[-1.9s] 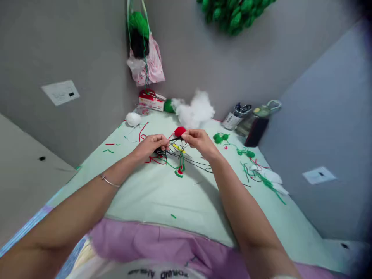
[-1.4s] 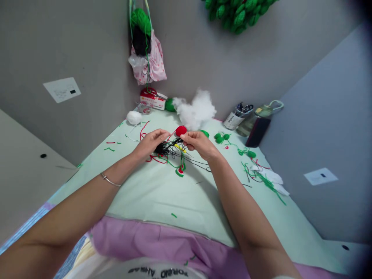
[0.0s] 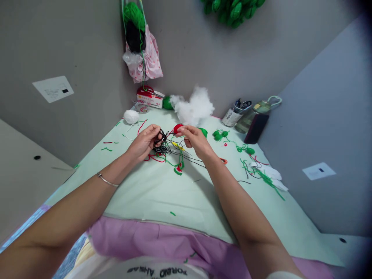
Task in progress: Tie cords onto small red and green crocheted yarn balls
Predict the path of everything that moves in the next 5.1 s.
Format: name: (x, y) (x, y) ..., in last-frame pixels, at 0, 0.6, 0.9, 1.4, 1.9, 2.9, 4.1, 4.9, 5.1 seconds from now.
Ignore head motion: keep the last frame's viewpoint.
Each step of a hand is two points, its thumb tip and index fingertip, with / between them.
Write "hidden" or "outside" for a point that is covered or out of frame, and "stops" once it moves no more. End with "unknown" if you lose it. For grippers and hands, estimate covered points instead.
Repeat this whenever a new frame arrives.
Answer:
tangled black yarn bundle: (162, 143) (159, 143) (161, 144) (156, 143) (151, 142) (129, 141) stops
black yarn strand: (195, 161) (193, 160) (177, 153) (195, 160) (201, 162) (199, 162) (206, 163) (206, 165) (194, 160)
thin metal needle: hidden hidden hidden hidden (199, 180) hidden hidden hidden (192, 170)
left hand: (163, 128)/(159, 133) (160, 125)/(155, 131) (161, 126)/(157, 132) (156, 124)/(149, 130) (146, 121)/(139, 126) (181, 144)/(180, 149) (188, 136)/(189, 143) (193, 152)/(195, 152) (194, 156)/(198, 151)
right hand: (180, 128)/(179, 132) (174, 136)/(176, 133) (165, 139)/(170, 143) (180, 132)/(183, 135) (204, 123)/(206, 124) (184, 135)/(184, 141) (200, 181)/(196, 184) (193, 183)/(191, 187) (196, 171)/(195, 173)

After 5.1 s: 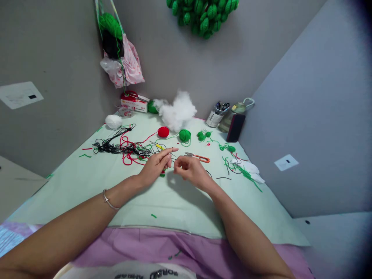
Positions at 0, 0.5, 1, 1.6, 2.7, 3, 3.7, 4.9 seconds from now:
thin metal needle: (173, 170) (177, 154) stops
right hand: (176, 171)/(175, 172) (181, 152)/(183, 155) (180, 157)/(178, 160) stops

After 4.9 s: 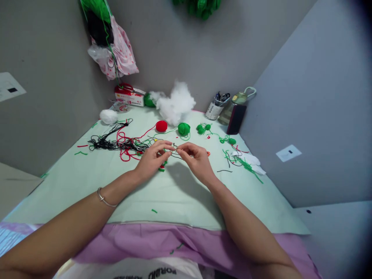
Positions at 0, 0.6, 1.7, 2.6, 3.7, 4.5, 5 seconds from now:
black yarn strand: (175, 150) (173, 151) (188, 158) (193, 160) (174, 156) stops
red and green crocheted piece: hidden (163, 162) (163, 162) (163, 162) (166, 149) (167, 149) (168, 151)
thin metal needle: (176, 149) (177, 149) (197, 138) (214, 131) (173, 150) (174, 151) (173, 154)
left hand: (172, 153)/(174, 152) (169, 150)/(165, 151) (172, 160)/(167, 160) (165, 151)/(167, 147) (169, 147)/(169, 148) (168, 149)/(169, 150) (171, 152)/(170, 153)
right hand: (177, 151)/(177, 154) (181, 150)/(178, 154) (201, 134)/(202, 137) (216, 129)/(217, 131) (178, 152)/(176, 155) (178, 154)/(176, 158) (178, 156)/(175, 158)

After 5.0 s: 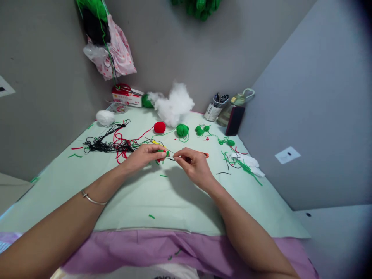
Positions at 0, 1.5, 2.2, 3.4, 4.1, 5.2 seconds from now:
black yarn strand: (171, 159) (172, 155) (171, 156) (173, 160) (174, 162) (177, 167)
red and green crocheted piece: (166, 154) (167, 148) (167, 151) (170, 153) (169, 156) (172, 161)
left hand: (169, 155)/(169, 155) (168, 149)/(167, 148) (168, 148)/(168, 149) (170, 152)/(170, 153) (169, 153)/(169, 154) (174, 161)/(170, 161)

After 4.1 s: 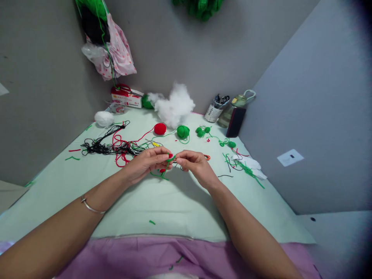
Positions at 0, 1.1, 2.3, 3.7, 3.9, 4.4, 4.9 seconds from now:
black yarn strand: (176, 165) (179, 171) (193, 165) (174, 168) stops
thin metal needle: (174, 160) (174, 159) (229, 138) (173, 159) stops
left hand: (170, 156)/(170, 157) (176, 165)/(171, 164) (171, 166)/(167, 167) (172, 156)/(167, 156) stops
right hand: (176, 159)/(174, 161) (176, 158)/(174, 162) (238, 129)/(237, 136) (177, 162)/(175, 166) stops

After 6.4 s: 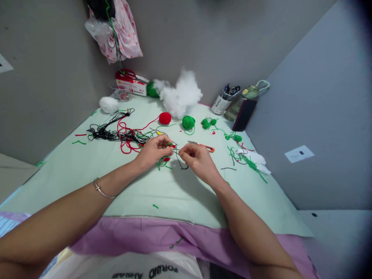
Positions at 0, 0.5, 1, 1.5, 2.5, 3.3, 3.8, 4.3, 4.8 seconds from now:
black yarn strand: (181, 164) (184, 162) (179, 163) (189, 156) (179, 155) (180, 157) (187, 155) (184, 153) (183, 153)
red and green crocheted piece: (173, 146) (175, 148) (179, 154) (181, 156) (179, 149) (177, 151) (179, 149) (175, 143) (176, 146)
thin metal needle: (177, 150) (180, 149) (181, 150) (193, 139) (181, 149) (180, 148) stops
left hand: (176, 150)/(170, 147) (176, 151)/(177, 151) (175, 152)/(180, 153) (183, 160)/(182, 156) (178, 146)/(178, 146) (180, 144)/(175, 151) (180, 147)/(176, 153) (177, 144)/(172, 147) (180, 146)/(174, 149)
right hand: (182, 155)/(181, 158) (184, 145)/(183, 153) (179, 152)/(180, 153) (196, 135)/(199, 140) (181, 153)/(178, 146) (180, 149)/(180, 152) (187, 142)/(183, 142) (190, 145)/(184, 146) (189, 145)/(184, 148)

